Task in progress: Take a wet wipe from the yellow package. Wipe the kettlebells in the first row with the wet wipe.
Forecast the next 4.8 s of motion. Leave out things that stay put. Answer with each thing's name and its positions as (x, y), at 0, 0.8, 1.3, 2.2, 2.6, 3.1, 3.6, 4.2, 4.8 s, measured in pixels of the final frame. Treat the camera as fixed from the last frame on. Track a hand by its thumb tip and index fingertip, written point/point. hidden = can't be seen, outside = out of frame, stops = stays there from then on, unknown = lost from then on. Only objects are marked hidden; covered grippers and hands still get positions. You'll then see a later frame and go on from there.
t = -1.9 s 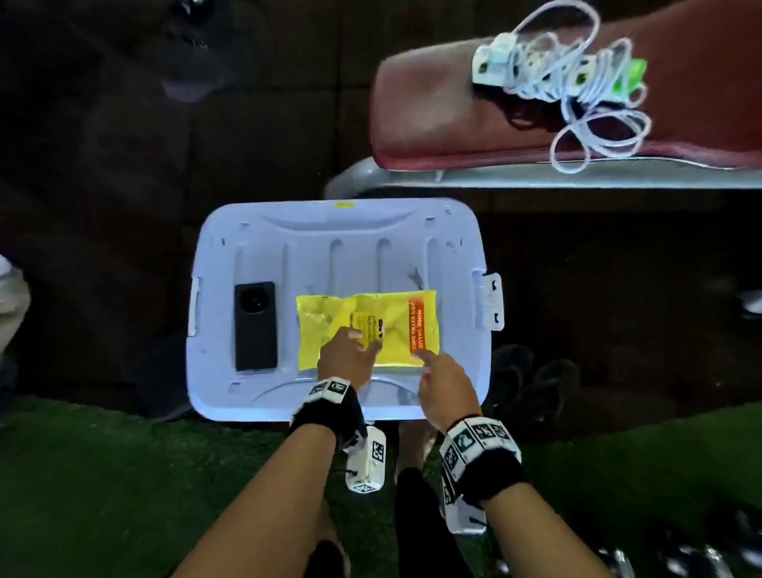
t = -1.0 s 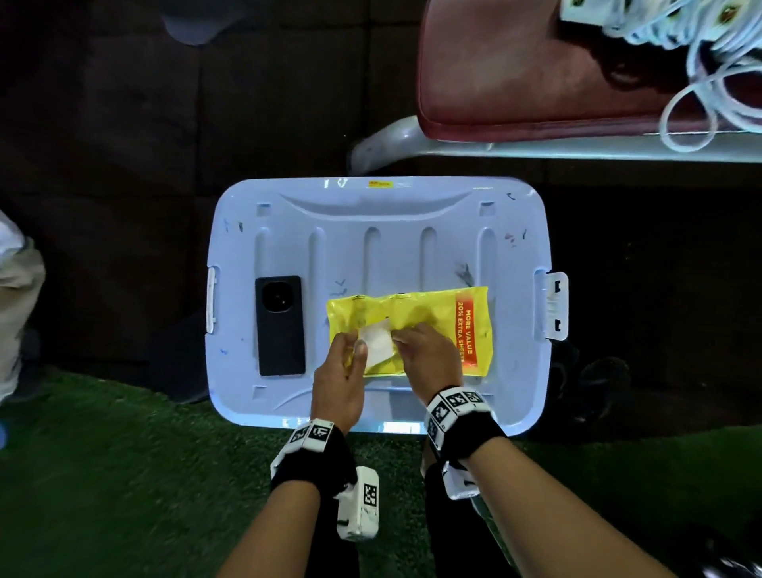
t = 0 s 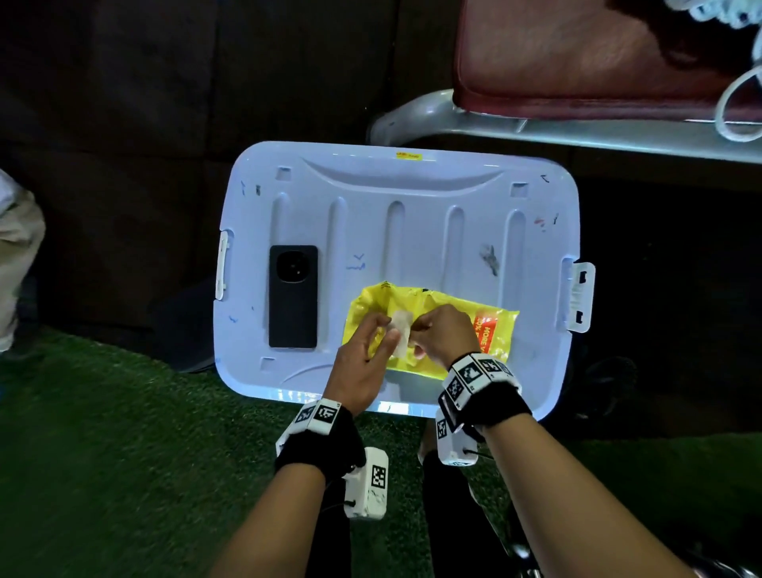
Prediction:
yellow wet wipe package: (429, 330) (426, 326) (435, 333) (432, 335) (433, 332) (434, 331) (442, 361) hidden hidden
white wet wipe: hidden (452, 327) (459, 340) (502, 330) (476, 348) (533, 378) outside outside outside
left hand: (395, 330)/(393, 326) (391, 337)/(389, 339) (392, 339)/(389, 347) (399, 341)/(396, 349) (443, 367)/(442, 329) (443, 378)/(446, 325) (513, 540)/(532, 525) (522, 553)/(543, 521) (531, 560)/(545, 542)
right hand: (413, 339)/(411, 349) (494, 321)/(493, 327) (469, 326)/(483, 307) (522, 332)/(537, 323) (490, 353)/(485, 345) (536, 370)/(534, 363) outside outside outside

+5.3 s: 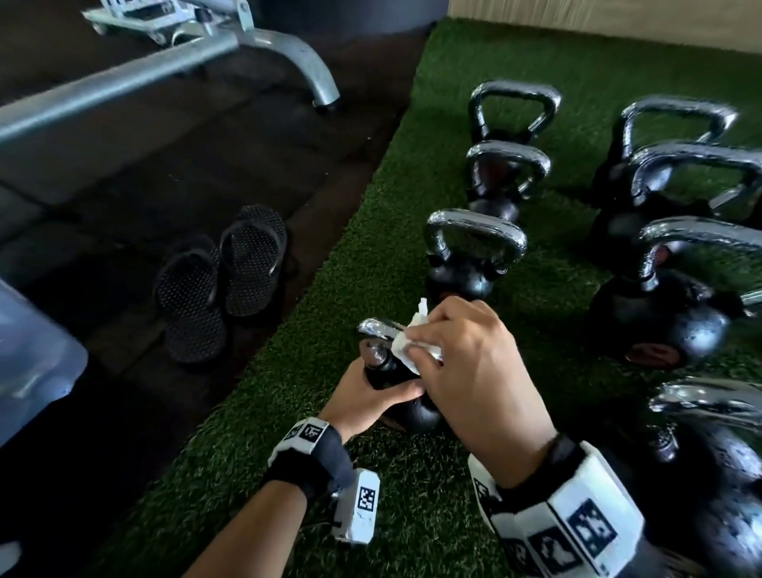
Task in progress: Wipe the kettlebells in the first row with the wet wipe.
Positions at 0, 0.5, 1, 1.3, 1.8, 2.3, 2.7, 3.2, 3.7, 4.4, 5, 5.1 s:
white wet wipe: (413, 340) (424, 354) (479, 384) (475, 401) (467, 455) (435, 422) (418, 342) (364, 330) (369, 368) (415, 324) (431, 315) (430, 308)
small black kettlebell with chrome handle: (405, 377) (411, 376) (415, 374) (418, 375) (414, 376) (414, 376) (425, 384) (419, 375) (419, 375) (422, 373) stops
left hand: (423, 385)/(419, 369) (421, 380)/(417, 356) (424, 380)/(418, 353) (423, 382)/(416, 355) (342, 376)/(336, 367) (430, 413)/(438, 371) (409, 340)/(424, 307) (351, 327)/(366, 299) (363, 361)/(366, 340) (412, 335)/(420, 329) (420, 315)/(425, 293) (421, 310)/(426, 289)
right hand: (413, 350)/(409, 352) (443, 367)/(438, 359) (482, 401)/(488, 373) (461, 415)/(472, 386) (467, 473)/(477, 443) (430, 430)/(483, 415) (421, 418)/(445, 383) (420, 413)/(439, 400) (420, 411)/(439, 388) (440, 388)/(436, 364) (428, 385)/(444, 345) (429, 385)/(442, 343)

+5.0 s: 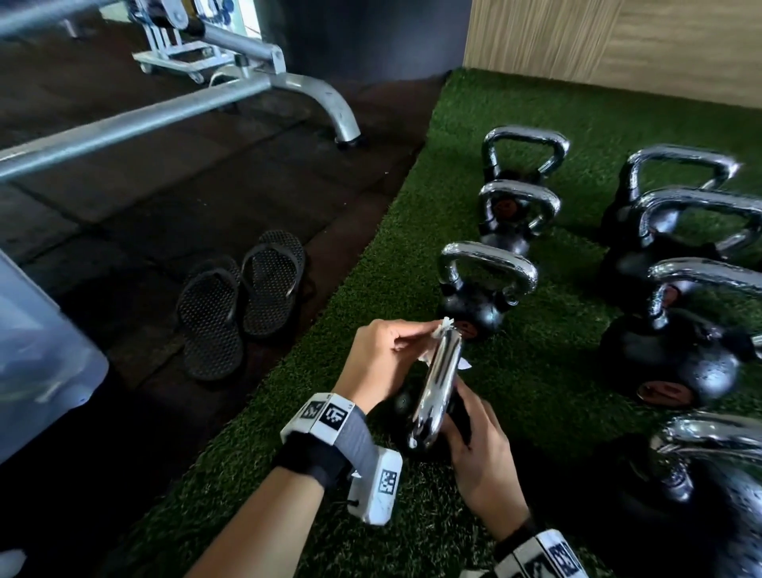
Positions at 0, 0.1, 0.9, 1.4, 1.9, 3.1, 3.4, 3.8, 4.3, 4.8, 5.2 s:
white wet wipe: (444, 341) (444, 334) (416, 388) (399, 440) (396, 384) (462, 368) (446, 365) (467, 337) (459, 367) (448, 410) (438, 432)
left hand: (434, 341)/(439, 320) (434, 336)/(440, 315) (405, 404)/(417, 390) (404, 439)/(413, 416) (383, 383)/(383, 360) (434, 474)/(439, 348) (429, 469)/(442, 351) (429, 466)/(433, 346) (433, 466)/(442, 355) (423, 463)/(430, 374) (428, 460)/(439, 369)
right hand: (439, 411)/(455, 372) (440, 410)/(453, 370) (438, 415)/(447, 373) (442, 419)/(450, 375) (450, 405)/(456, 360) (452, 371)/(457, 363) (445, 372)/(447, 359) (461, 348)/(465, 331) (456, 390)/(455, 375) (439, 429)/(446, 414) (427, 446)/(433, 425)

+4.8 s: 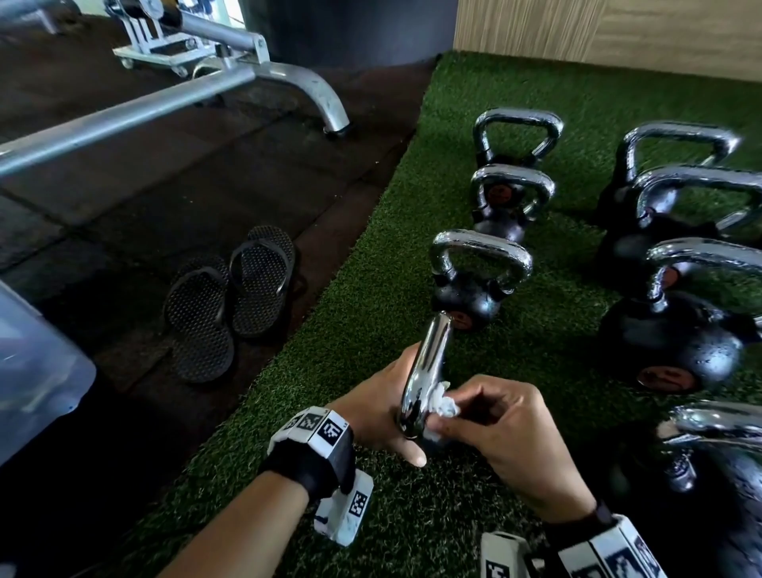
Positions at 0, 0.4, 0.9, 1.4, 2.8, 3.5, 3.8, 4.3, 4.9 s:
white wet wipe: (442, 406) (433, 429) (421, 424) (415, 383) (416, 353) (461, 343) (475, 399) (507, 377) (538, 211)
small black kettlebell with chrome handle: (427, 384) (426, 383) (429, 390) (430, 390) (433, 391) (422, 388) (412, 402) (409, 396) (409, 396)
left hand: (420, 460)/(425, 368) (425, 457)/(434, 362) (424, 466)/(429, 350) (430, 464)/(447, 364) (417, 466)/(420, 362) (428, 429)/(431, 341) (374, 376)/(430, 352) (375, 355)/(420, 301) (365, 226)/(390, 219)
right hand: (432, 427)/(440, 411) (421, 444)/(428, 422) (429, 429)/(418, 429) (429, 403)/(414, 389) (432, 350)/(445, 361) (460, 356)/(435, 316) (472, 408)/(464, 394) (501, 389)/(495, 368) (536, 223)/(536, 199)

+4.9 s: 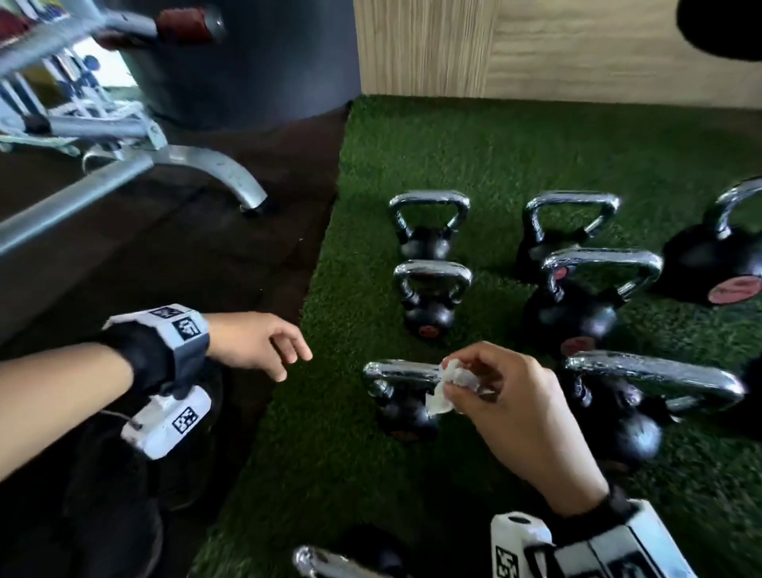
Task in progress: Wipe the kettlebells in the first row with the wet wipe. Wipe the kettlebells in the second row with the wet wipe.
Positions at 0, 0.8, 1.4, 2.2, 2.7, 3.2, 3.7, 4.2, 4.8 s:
white wet wipe: (450, 385) (421, 357) (433, 374) (467, 383) (465, 399) (411, 360) (388, 354) (421, 371) (367, 377)
small black kettlebell with chrome handle: (407, 398) (410, 395) (409, 393) (413, 392) (411, 392) (388, 396) (388, 396) (431, 395) (418, 395)
left hand: (284, 382)/(310, 364) (408, 408)/(416, 377) (406, 398)/(417, 384) (404, 403)/(413, 388) (397, 413)/(395, 399) (366, 330)/(394, 336) (378, 345)/(391, 335) (412, 378)/(423, 358) (356, 375)/(361, 365)
right hand: (451, 393)/(445, 379) (416, 360)/(417, 343) (436, 369)/(426, 364) (468, 385)/(460, 365) (460, 407)/(461, 389) (405, 361)/(425, 350) (396, 375)/(433, 314) (420, 420)/(432, 396) (423, 404)/(432, 397)

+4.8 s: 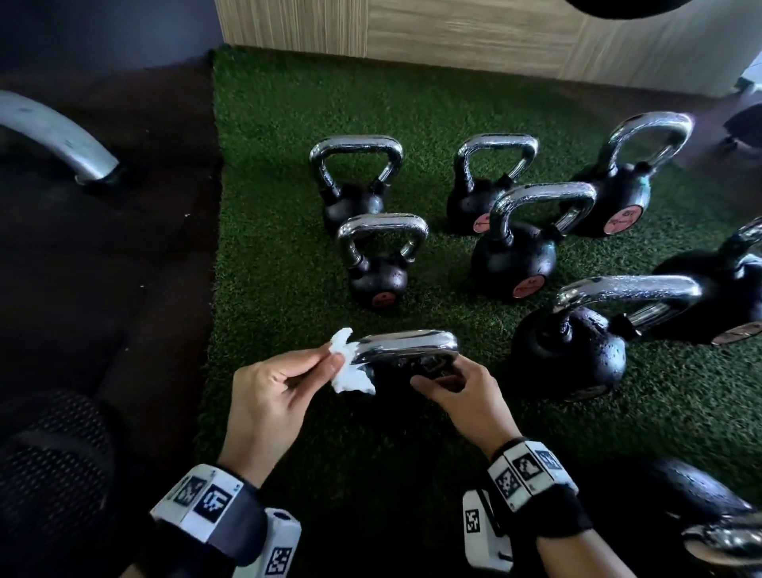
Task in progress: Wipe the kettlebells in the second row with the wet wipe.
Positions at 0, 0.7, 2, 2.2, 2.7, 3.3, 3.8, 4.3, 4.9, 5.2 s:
white wet wipe: (349, 364) (351, 359) (392, 312) (390, 311) (387, 372) (376, 406) (373, 326) (443, 319) (413, 310) (412, 309)
left hand: (335, 365)/(337, 350) (344, 358)/(341, 344) (384, 318)/(394, 308) (382, 322)/(391, 310) (383, 383)/(388, 372) (377, 407)/(378, 394) (369, 327)/(368, 336) (369, 418)/(375, 304) (413, 427)/(405, 321) (407, 425)/(402, 328)
right hand: (410, 381)/(420, 369) (433, 407)/(434, 398) (404, 362)/(404, 341) (404, 362)/(405, 340) (403, 359)/(400, 340) (404, 368)/(404, 345) (376, 341)/(379, 297) (446, 315)/(447, 310) (421, 310)/(416, 297) (421, 314)/(417, 296)

